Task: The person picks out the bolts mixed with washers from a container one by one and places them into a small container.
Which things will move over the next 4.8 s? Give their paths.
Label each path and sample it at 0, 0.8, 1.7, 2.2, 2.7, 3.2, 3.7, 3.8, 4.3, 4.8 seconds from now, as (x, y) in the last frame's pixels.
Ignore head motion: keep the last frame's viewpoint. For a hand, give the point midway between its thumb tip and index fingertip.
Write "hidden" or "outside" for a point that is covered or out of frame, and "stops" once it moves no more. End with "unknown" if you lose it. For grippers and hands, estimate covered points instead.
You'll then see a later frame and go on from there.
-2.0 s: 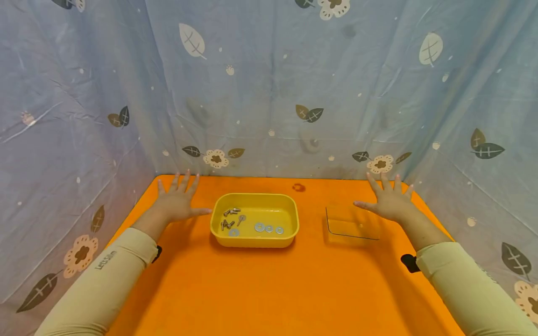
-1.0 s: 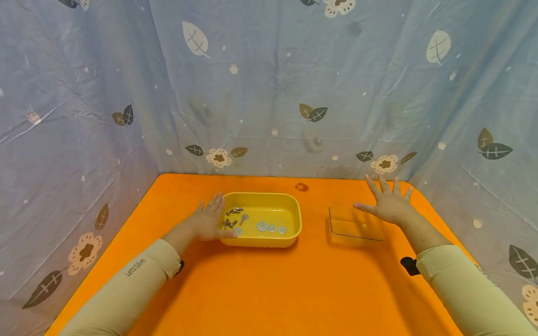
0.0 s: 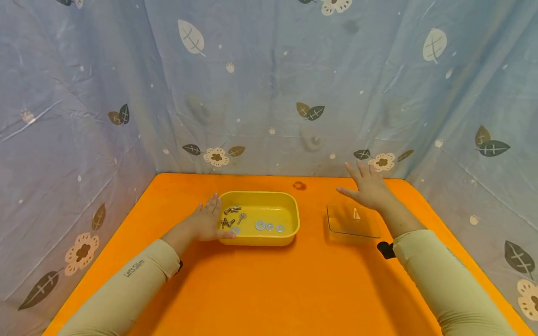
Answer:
right hand: (344, 176) (293, 165) (248, 181) (241, 191) (240, 201) (241, 212) (241, 216) (242, 217) (243, 218) (243, 222)

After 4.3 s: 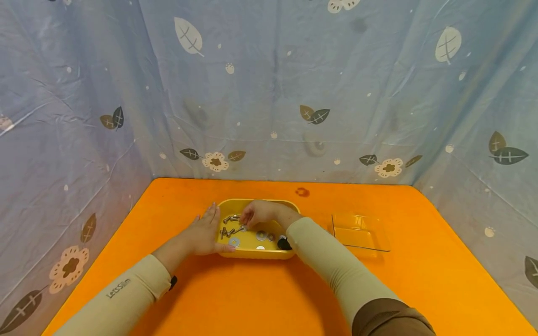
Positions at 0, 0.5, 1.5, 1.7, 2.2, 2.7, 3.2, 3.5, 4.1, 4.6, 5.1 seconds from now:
long thin metal bolt: (239, 231) (238, 231) (238, 231) (239, 231) (242, 229) (242, 226) (242, 226) (242, 227) (247, 227) (249, 221) (259, 205)
right hand: (244, 227) (244, 231) (243, 230) (244, 230) (247, 228) (247, 227) (241, 228) (241, 229) (246, 230) (248, 220) (258, 205)

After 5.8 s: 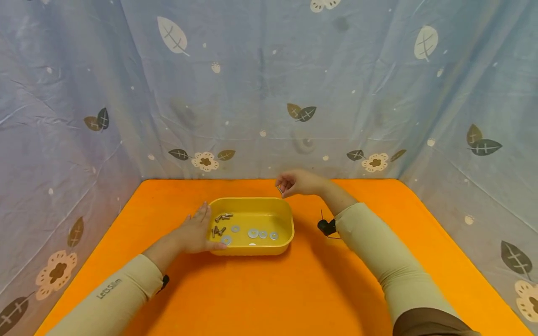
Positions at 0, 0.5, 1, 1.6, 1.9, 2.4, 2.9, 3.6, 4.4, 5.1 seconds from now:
long thin metal bolt: (280, 190) (314, 200) (327, 207) (328, 214) (329, 215) hidden hidden hidden hidden (356, 235)
right hand: (281, 193) (314, 203) (327, 209) (329, 216) (330, 216) (329, 217) (329, 215) (321, 202) (273, 191) (235, 200)

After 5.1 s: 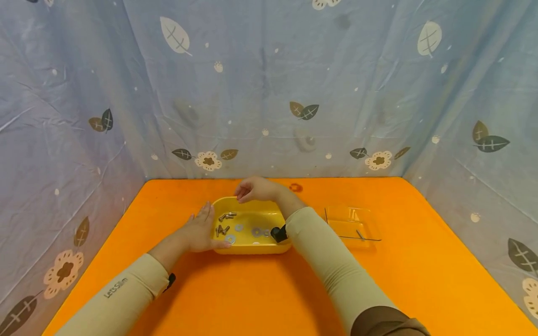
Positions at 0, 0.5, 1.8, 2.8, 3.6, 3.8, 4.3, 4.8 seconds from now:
short silver bolt: (232, 217) (232, 217) (232, 217) (235, 218) (236, 219) (235, 218) (236, 218) (241, 204)
right hand: (237, 200) (235, 207) (235, 217) (237, 223) (236, 225) (237, 225) (237, 222) (242, 209)

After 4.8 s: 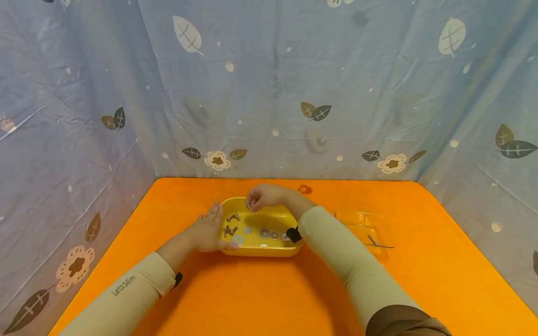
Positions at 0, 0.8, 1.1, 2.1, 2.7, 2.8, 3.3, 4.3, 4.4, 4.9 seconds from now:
short silver bolt: (250, 205) (285, 197) (308, 198) (346, 203) (349, 210) (349, 211) (355, 239) stops
right hand: (250, 210) (287, 200) (308, 200) (348, 202) (351, 211) (351, 212) (351, 212) (331, 191) (326, 189) (292, 186)

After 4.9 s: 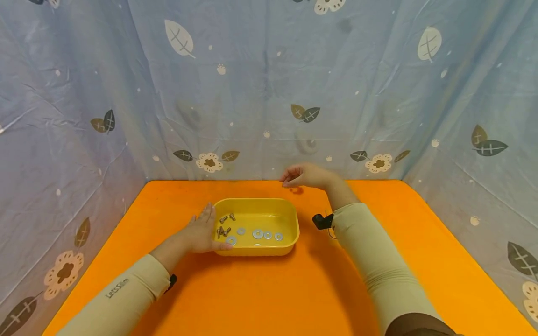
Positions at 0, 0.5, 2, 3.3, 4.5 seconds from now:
right hand: (283, 186) (256, 186) (228, 215) (228, 228) (236, 225)

